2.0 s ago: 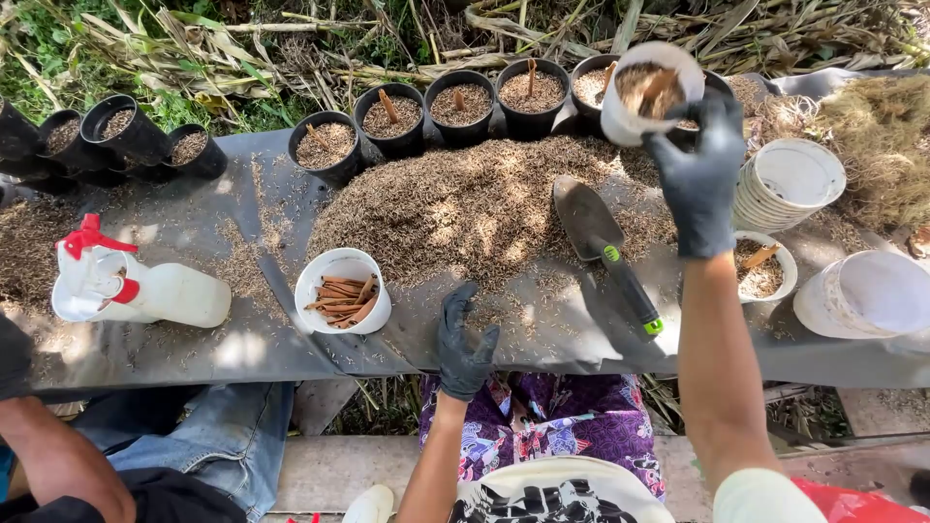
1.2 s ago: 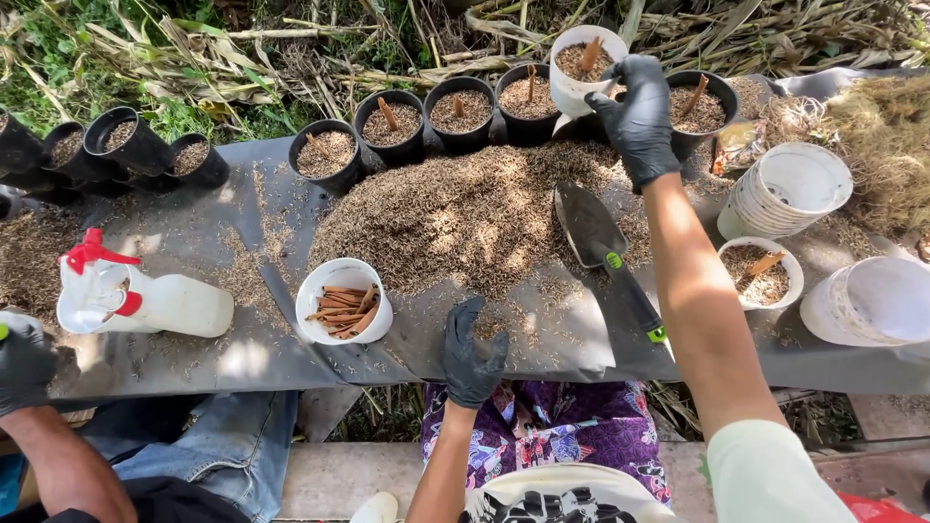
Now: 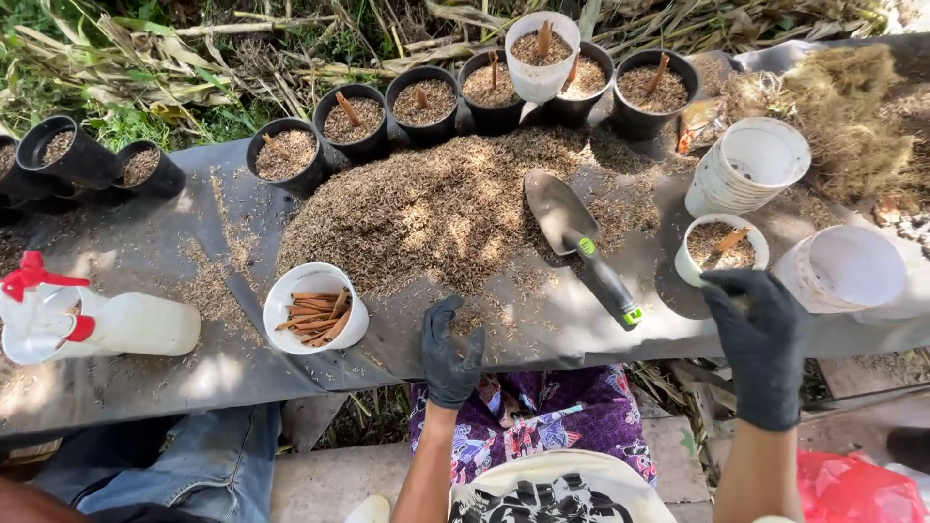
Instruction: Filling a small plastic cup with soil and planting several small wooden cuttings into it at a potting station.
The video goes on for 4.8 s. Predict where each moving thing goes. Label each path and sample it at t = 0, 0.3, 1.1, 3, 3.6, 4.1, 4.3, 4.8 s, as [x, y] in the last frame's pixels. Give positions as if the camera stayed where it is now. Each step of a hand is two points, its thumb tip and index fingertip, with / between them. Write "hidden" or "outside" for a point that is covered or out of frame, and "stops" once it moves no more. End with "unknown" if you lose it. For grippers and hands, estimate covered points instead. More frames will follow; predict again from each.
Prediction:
white plastic cup with drainage holes: [844, 269] [844, 269] [858, 275] [867, 275] [472, 305] [457, 299] stops
garden trowel with black and green handle: [580, 241] [580, 241] [580, 241] [580, 241] [580, 241] [580, 237] [583, 238] [614, 200]
left hand: [475, 321]/[459, 298] [477, 319]/[458, 296] [478, 321]/[463, 298] [474, 321]/[458, 299] [494, 331]/[437, 285] [495, 327]/[411, 283] stops
right hand: [703, 291]/[713, 278] [736, 299]/[747, 296] [839, 305]/[849, 299] [844, 282]/[864, 270] [458, 353]/[471, 264] [597, 290]/[611, 256] [597, 286]/[611, 270] [632, 265]/[629, 224]

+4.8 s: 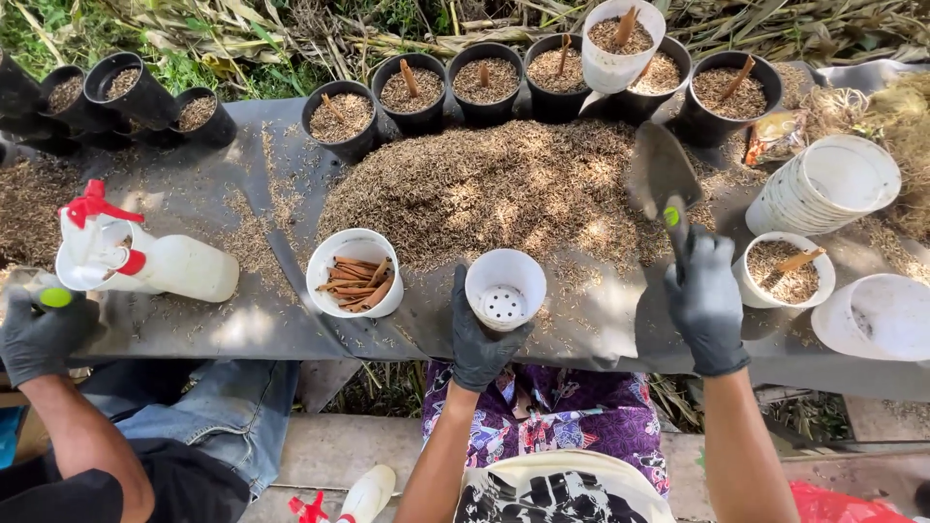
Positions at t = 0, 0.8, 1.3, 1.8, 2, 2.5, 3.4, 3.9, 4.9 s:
garden trowel with black and green handle: [671, 206] [602, 224] [597, 229] [600, 228] [610, 222] [604, 256] [607, 221] [618, 273] [604, 254]
left hand: [533, 323]/[459, 264] [534, 322]/[462, 262] [534, 325]/[459, 265] [531, 319]/[458, 263] [533, 317]/[459, 262] [520, 312]/[456, 271] [523, 311]/[446, 275] [520, 309]/[447, 273] [530, 309]/[457, 275]
right hand: [680, 275]/[685, 233] [618, 251]/[618, 226] [616, 253]/[609, 232] [613, 255]/[611, 226] [637, 264]/[638, 245] [676, 291]/[653, 264] [677, 259]/[672, 214] [662, 305]/[664, 286] [652, 294]/[649, 267]

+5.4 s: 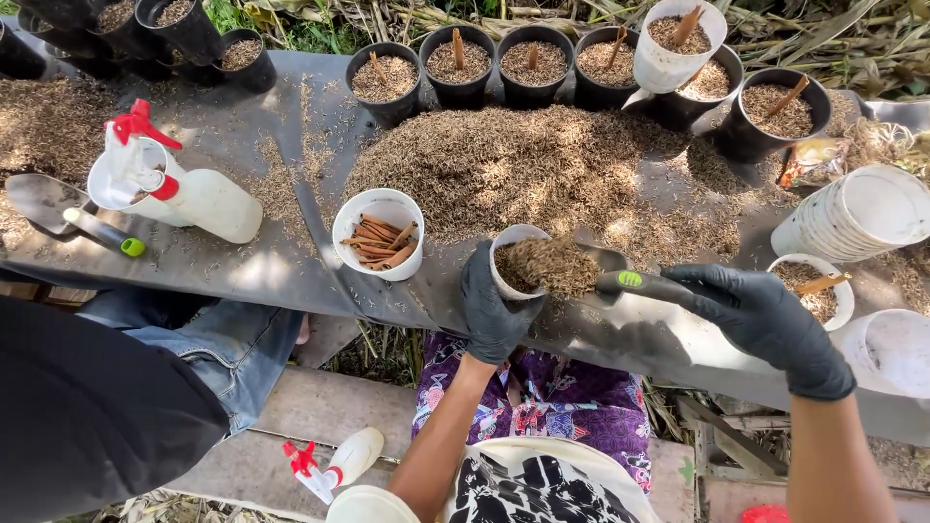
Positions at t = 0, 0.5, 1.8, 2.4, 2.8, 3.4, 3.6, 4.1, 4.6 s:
white plastic cup with drainage holes: [520, 261] [522, 263] [511, 261] [520, 253] [526, 253] [524, 257] [531, 257] [506, 251] [532, 247]
garden trowel with black and green handle: [613, 276] [569, 243] [633, 229] [655, 239] [636, 253] [642, 249] [667, 239] [662, 240] [613, 254]
left hand: [548, 288]/[483, 246] [548, 293]/[481, 246] [534, 293]/[471, 238] [537, 286]/[482, 225] [545, 285]/[487, 232] [544, 291]/[485, 235] [549, 288]/[496, 234] [532, 285]/[464, 230] [553, 275]/[490, 221]
right hand: [687, 307]/[667, 273] [669, 210]/[553, 206] [668, 256]/[670, 249] [692, 291]/[697, 269] [693, 309]/[695, 279] [696, 311]/[694, 283] [700, 295]/[707, 275] [695, 287]/[705, 275] [672, 312]/[673, 291]

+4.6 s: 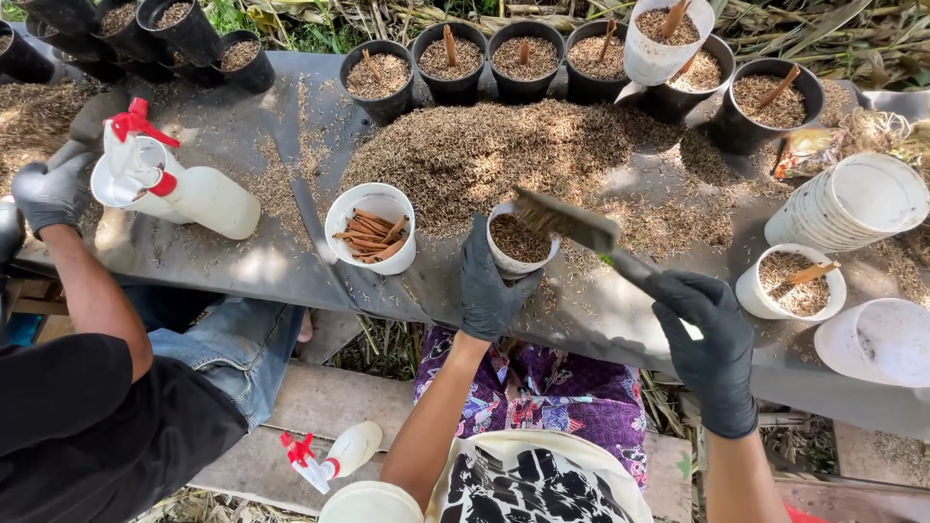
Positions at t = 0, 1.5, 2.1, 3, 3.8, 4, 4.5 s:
white plastic cup with drainage holes: [522, 238] [549, 259] [521, 252] [533, 256] [544, 261] stops
garden trowel with black and green handle: [599, 243] [662, 212] stops
left hand: [542, 265]/[478, 213] [567, 298]/[505, 230] [545, 285]/[472, 231] [543, 297]/[479, 232] [483, 283]/[458, 242] [363, 233]/[364, 213] [395, 208]/[393, 203]
right hand: [657, 300]/[658, 279] [586, 274]/[602, 228] [563, 251]/[586, 217] [566, 270]/[571, 233] [590, 275]/[591, 246] [589, 274]/[589, 248] [581, 271]/[587, 251]

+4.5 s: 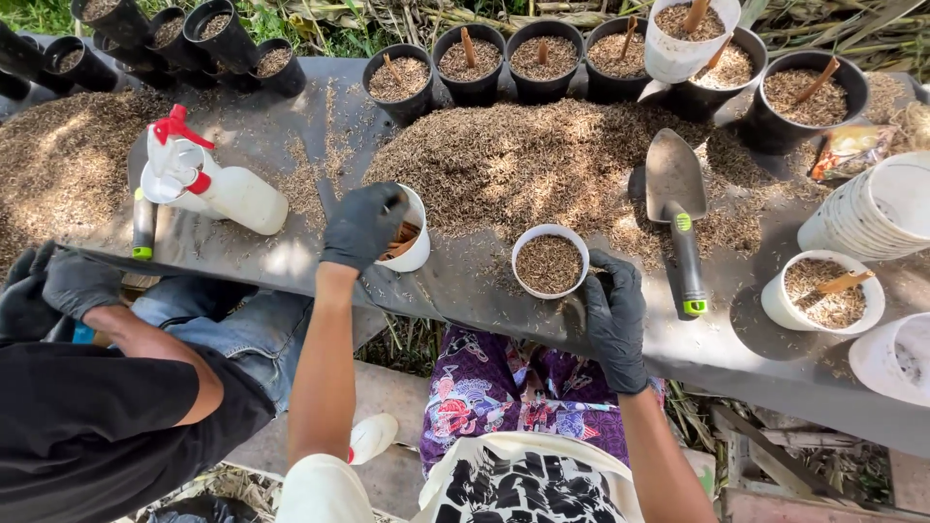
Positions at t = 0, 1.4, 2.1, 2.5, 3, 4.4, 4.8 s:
thin brown wooden cutting: hidden [543, 238] [543, 240] [545, 239] [546, 243] [548, 244] [487, 220]
left hand: [408, 207]/[406, 201] [543, 226]/[554, 211] [552, 235]/[559, 220] [550, 246]/[549, 238] [556, 243]/[553, 240] [552, 248]/[550, 237] [493, 217]/[496, 210]

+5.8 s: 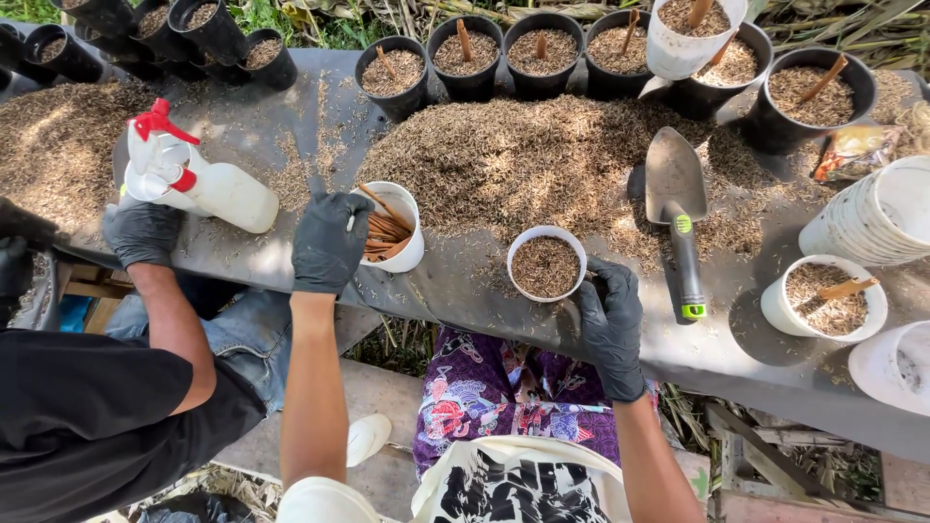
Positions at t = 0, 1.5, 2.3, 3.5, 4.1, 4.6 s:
brown wooden cutting: hidden [377, 199] [555, 259] stops
left hand: [364, 210]/[368, 205] [374, 202]/[377, 186] [537, 276]/[528, 269] [551, 295]/[520, 242] stops
right hand: [581, 278]/[587, 260] [582, 278]/[589, 260] [577, 295]/[590, 256] [548, 257]/[544, 250] [538, 270]/[535, 257] [541, 266]/[540, 259]

